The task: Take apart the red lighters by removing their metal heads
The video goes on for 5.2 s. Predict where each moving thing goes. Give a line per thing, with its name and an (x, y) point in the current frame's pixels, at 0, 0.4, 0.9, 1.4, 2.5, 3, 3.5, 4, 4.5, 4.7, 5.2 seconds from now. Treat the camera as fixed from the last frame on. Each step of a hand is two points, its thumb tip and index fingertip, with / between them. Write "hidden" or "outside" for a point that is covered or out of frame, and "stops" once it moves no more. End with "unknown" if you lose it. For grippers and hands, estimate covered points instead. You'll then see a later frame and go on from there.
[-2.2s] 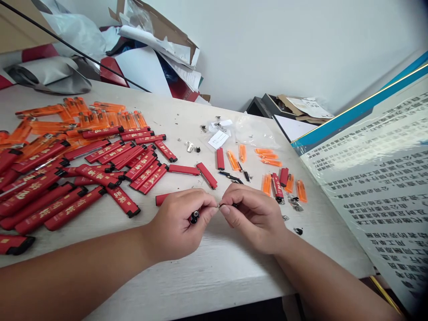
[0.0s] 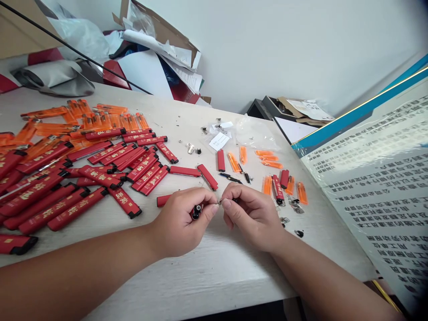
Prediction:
red lighter with open top: (196, 211) (201, 210) (204, 212) (205, 214) (205, 210) stops
small lighter part with thin wire: (220, 202) (217, 217) (211, 216) (213, 216) hidden hidden hidden (219, 206) hidden hidden hidden
left hand: (215, 205)/(214, 215) (211, 208)/(219, 208) (204, 213)/(216, 214) (206, 214)/(212, 218) (208, 212)/(218, 210) (209, 212)/(223, 208) (213, 210)/(217, 212) (208, 212)/(217, 212) (205, 213)/(213, 214) stops
right hand: (224, 203)/(224, 209) (226, 216)/(218, 221) (220, 217)/(213, 223) (224, 214)/(215, 223) (223, 214)/(212, 216) (223, 218)/(207, 222) (223, 209)/(218, 192) (222, 213)/(219, 192) (222, 214)/(204, 218) stops

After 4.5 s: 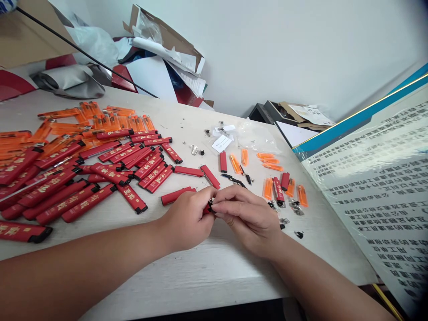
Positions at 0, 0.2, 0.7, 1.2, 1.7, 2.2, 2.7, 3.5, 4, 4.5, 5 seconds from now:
left hand: (208, 211)/(215, 212) (209, 214)/(217, 212) (209, 212)/(216, 212) (212, 212)/(214, 212) (212, 219)/(213, 212) (228, 215)/(225, 209) (221, 221)/(227, 209) (212, 218)/(225, 210) (212, 221)/(219, 217) (210, 221)/(214, 220) (209, 221)/(218, 219)
right hand: (225, 211)/(208, 213) (221, 214)/(208, 215) (222, 212)/(207, 214) (220, 210)/(209, 212) (218, 213)/(209, 212) (218, 215)/(206, 217) (223, 215)/(207, 218) (214, 221)/(206, 220) (213, 221)/(205, 224) (213, 221)/(205, 227) (213, 222)/(207, 227)

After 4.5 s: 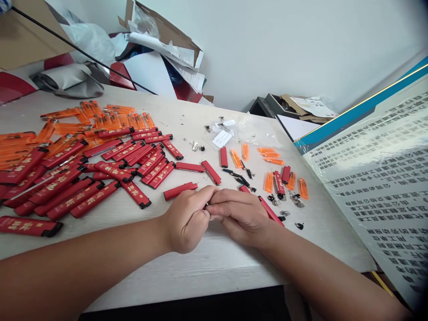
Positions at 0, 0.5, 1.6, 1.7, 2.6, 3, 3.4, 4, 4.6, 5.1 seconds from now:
red lighter with open top: (206, 206) (206, 206) (207, 210) (208, 209) (208, 211) (208, 215) (207, 212) (207, 211) (211, 215) (213, 207)
left hand: (212, 214)/(215, 213) (211, 214)/(219, 212) (217, 216)/(227, 204) (219, 227)/(232, 191) (211, 229)/(230, 195) (214, 226)/(230, 198) (211, 226)/(226, 195) (214, 224)/(227, 197) (213, 227)/(233, 198) (212, 218)/(227, 190)
right hand: (214, 213)/(207, 219) (214, 215)/(209, 220) (213, 218)/(208, 216) (219, 219)/(217, 217) (222, 215)/(219, 222) (222, 218)/(221, 229) (223, 216)/(224, 228) (221, 217)/(221, 225) (228, 212)/(222, 221) (227, 206)/(224, 213)

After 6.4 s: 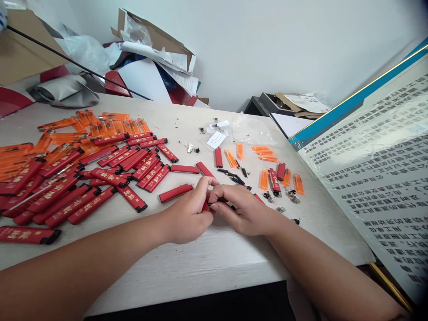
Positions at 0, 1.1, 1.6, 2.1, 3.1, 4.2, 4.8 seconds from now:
red lighter with open top: (206, 205) (203, 204) (203, 204) (202, 202) (205, 197) (199, 184) (206, 194)
small lighter part with thin wire: hidden hidden (211, 204) (211, 202) (212, 197) (225, 186) hidden
left hand: (208, 212)/(220, 195) (204, 210)/(211, 190) (207, 209)/(209, 190) (204, 210)/(210, 196) (200, 201)/(213, 191) (209, 189)/(208, 180) (214, 199)/(212, 191)
right hand: (216, 205)/(217, 210) (221, 204)/(217, 210) (217, 205)/(214, 211) (218, 204)/(217, 212) (217, 199)/(214, 205) (229, 189)/(231, 194) (225, 206)/(219, 205)

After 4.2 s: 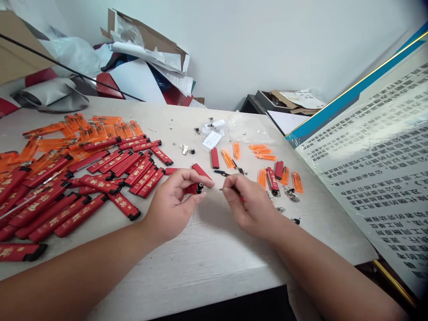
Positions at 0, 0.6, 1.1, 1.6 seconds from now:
red lighter with open top: (194, 188) (201, 198) stops
left hand: (205, 193)/(203, 183) (210, 203)/(207, 196) stops
right hand: (226, 192)/(228, 197) (223, 209)/(216, 208) (221, 205)/(218, 206) (221, 202)/(217, 203)

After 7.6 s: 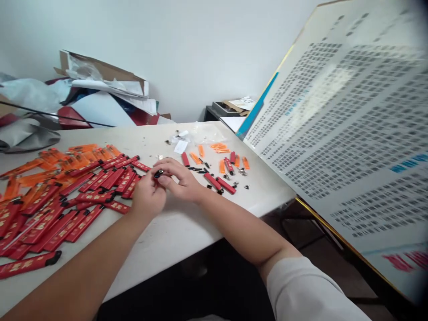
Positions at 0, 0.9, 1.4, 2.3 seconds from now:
red lighter with open top: (158, 175) (165, 186) (165, 183) (167, 182)
left hand: (169, 179)/(168, 172) (178, 187)/(179, 180) (175, 183)/(177, 177) (172, 183)/(177, 176)
right hand: (159, 178)/(149, 175) (165, 190)/(152, 181) (168, 184)/(153, 179) (172, 181)/(154, 179)

